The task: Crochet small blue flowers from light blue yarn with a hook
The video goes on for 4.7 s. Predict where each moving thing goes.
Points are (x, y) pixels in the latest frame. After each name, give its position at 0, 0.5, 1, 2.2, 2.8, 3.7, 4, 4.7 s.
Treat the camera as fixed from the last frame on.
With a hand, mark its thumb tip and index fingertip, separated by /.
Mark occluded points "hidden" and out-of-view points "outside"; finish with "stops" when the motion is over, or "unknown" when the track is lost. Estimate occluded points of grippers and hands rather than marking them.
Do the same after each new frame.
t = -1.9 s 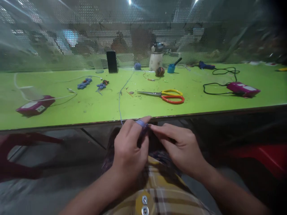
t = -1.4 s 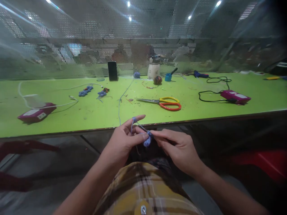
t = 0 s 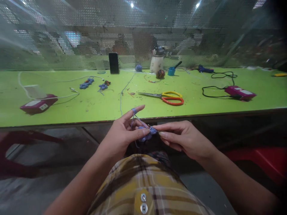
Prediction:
light blue crochet flower with working yarn: (147, 134) (147, 136) (144, 130) (147, 140) (147, 140) (147, 142) (147, 140) (146, 135)
thin metal crochet hook: (156, 130) (154, 134) (152, 125) (161, 134) (161, 135) (161, 138) (160, 138) (157, 129)
left hand: (153, 130)/(144, 107) (155, 138)/(147, 102) (149, 128)/(141, 106) (153, 138)/(147, 108) (151, 136)/(149, 111) (153, 137)/(150, 110) (153, 135)/(151, 116) (152, 135)/(148, 111)
right hand: (159, 136)/(150, 129) (157, 137)/(149, 133) (153, 129)/(149, 125) (169, 137)/(160, 135) (167, 139)/(158, 138) (167, 140)/(158, 140) (163, 141)/(157, 139) (160, 135)/(151, 122)

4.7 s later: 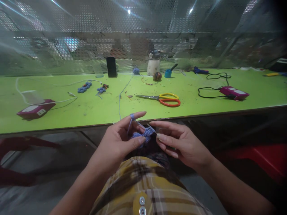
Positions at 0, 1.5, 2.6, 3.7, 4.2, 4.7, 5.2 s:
thin metal crochet hook: (154, 131) (153, 130) (148, 133) (150, 127) (150, 128) (150, 128) (152, 129)
left hand: (149, 137)/(145, 114) (147, 137)/(143, 113) (147, 135)/(148, 119) (149, 140)/(146, 118) (148, 136)/(143, 112) (148, 134)/(147, 115) (150, 137)/(144, 112)
right hand: (157, 137)/(148, 124) (154, 134)/(146, 129) (148, 136)/(143, 134) (152, 132)/(144, 123) (150, 132)/(142, 125) (151, 132)/(142, 125) (154, 134)/(146, 127)

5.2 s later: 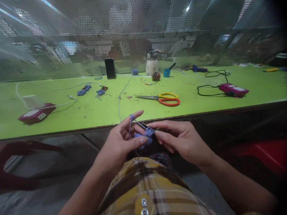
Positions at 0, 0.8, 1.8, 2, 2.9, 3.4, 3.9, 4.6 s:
light blue crochet flower with working yarn: (144, 137) (144, 136) (144, 135) (144, 134) (143, 137) (142, 137) (140, 135) (141, 132)
thin metal crochet hook: (152, 130) (153, 129) (154, 127) (154, 128) (157, 132) (158, 133) (154, 131) (152, 127)
left hand: (150, 137)/(143, 112) (148, 135)/(142, 114) (147, 132)/(139, 115) (148, 134)/(140, 114) (148, 130)/(132, 107) (148, 129)/(131, 105) (144, 128)/(129, 105) (146, 126)/(128, 106)
right hand: (155, 134)/(146, 127) (155, 134)/(147, 126) (155, 132)/(149, 124) (156, 133)/(148, 126) (160, 136)/(150, 128) (165, 135)/(151, 134) (163, 136)/(151, 132) (167, 137)/(153, 127)

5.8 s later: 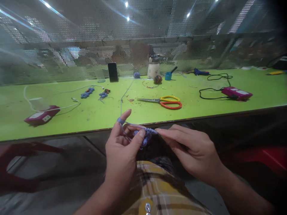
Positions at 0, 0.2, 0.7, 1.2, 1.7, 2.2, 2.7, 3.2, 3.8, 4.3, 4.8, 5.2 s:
light blue crochet flower with working yarn: (143, 136) (143, 136) (144, 136) (148, 136) (150, 137) (147, 137) (147, 141) (144, 139) (144, 142) (144, 132) (147, 137) (145, 137)
thin metal crochet hook: (155, 131) (155, 133) (156, 131) (157, 132) (159, 132) (158, 133) (157, 134) (152, 132) (151, 136) (151, 123) (155, 129) (153, 133)
left hand: (146, 128)/(129, 110) (147, 129)/(129, 111) (148, 129)/(130, 110) (147, 129)/(133, 112) (151, 134)/(131, 109) (133, 123)/(132, 115) (116, 118)/(123, 133) (148, 138)/(125, 105) (149, 140)/(129, 103) (147, 132)/(124, 103) (148, 133)/(137, 111) (149, 132)/(138, 107)
right hand: (168, 140)/(155, 133) (167, 140)/(154, 136) (167, 139)/(155, 134) (159, 139)/(150, 126) (161, 137)/(153, 128) (162, 140)/(154, 131) (160, 141)/(154, 132) (155, 137)/(149, 131) (153, 140)/(145, 135) (152, 129)/(149, 124) (157, 134)/(151, 126) (165, 137)/(153, 132)

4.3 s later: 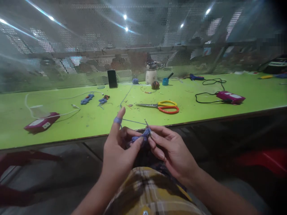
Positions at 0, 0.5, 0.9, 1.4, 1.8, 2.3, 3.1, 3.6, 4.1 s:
light blue crochet flower with working yarn: (143, 137) (145, 142) (143, 142) (143, 144) (141, 142) (142, 137) (139, 141) (143, 143) (144, 145)
thin metal crochet hook: (149, 128) (152, 133) (150, 137) (150, 139) (148, 137) (146, 131) (147, 138) (153, 136) (152, 137)
left hand: (145, 137)/(123, 109) (146, 138)/(135, 116) (146, 136)/(136, 113) (148, 141)/(138, 113) (144, 147)/(143, 116) (145, 138)/(128, 110) (143, 135)/(135, 113) (146, 140)/(146, 135) (146, 141)/(137, 118)
right hand: (149, 133)/(147, 129) (155, 139)/(149, 131) (163, 141)/(150, 137) (170, 143)/(150, 141) (167, 144)/(147, 137) (149, 137)/(144, 134) (162, 143)/(145, 138) (155, 142)/(147, 134) (154, 142)/(147, 136)

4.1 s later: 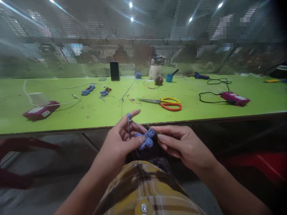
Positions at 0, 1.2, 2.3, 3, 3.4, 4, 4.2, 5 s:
light blue crochet flower with working yarn: (146, 140) (142, 130) (142, 142) (143, 142) (145, 141) stops
thin metal crochet hook: (155, 132) (149, 125) (158, 133) (156, 137) (155, 132) (153, 128) stops
left hand: (149, 135)/(140, 112) (146, 129)/(127, 97) (149, 136)/(134, 105) (150, 134)/(142, 113) (151, 135)/(146, 117) (150, 136)/(140, 111) (151, 137)/(136, 108) (151, 140)/(138, 111)
right hand: (157, 137)/(150, 131) (150, 130)/(147, 126) (166, 136)/(157, 129) (158, 141)/(151, 136) (158, 138)/(148, 125) (155, 134)/(147, 126) (155, 134)/(146, 126) (155, 135)/(144, 128)

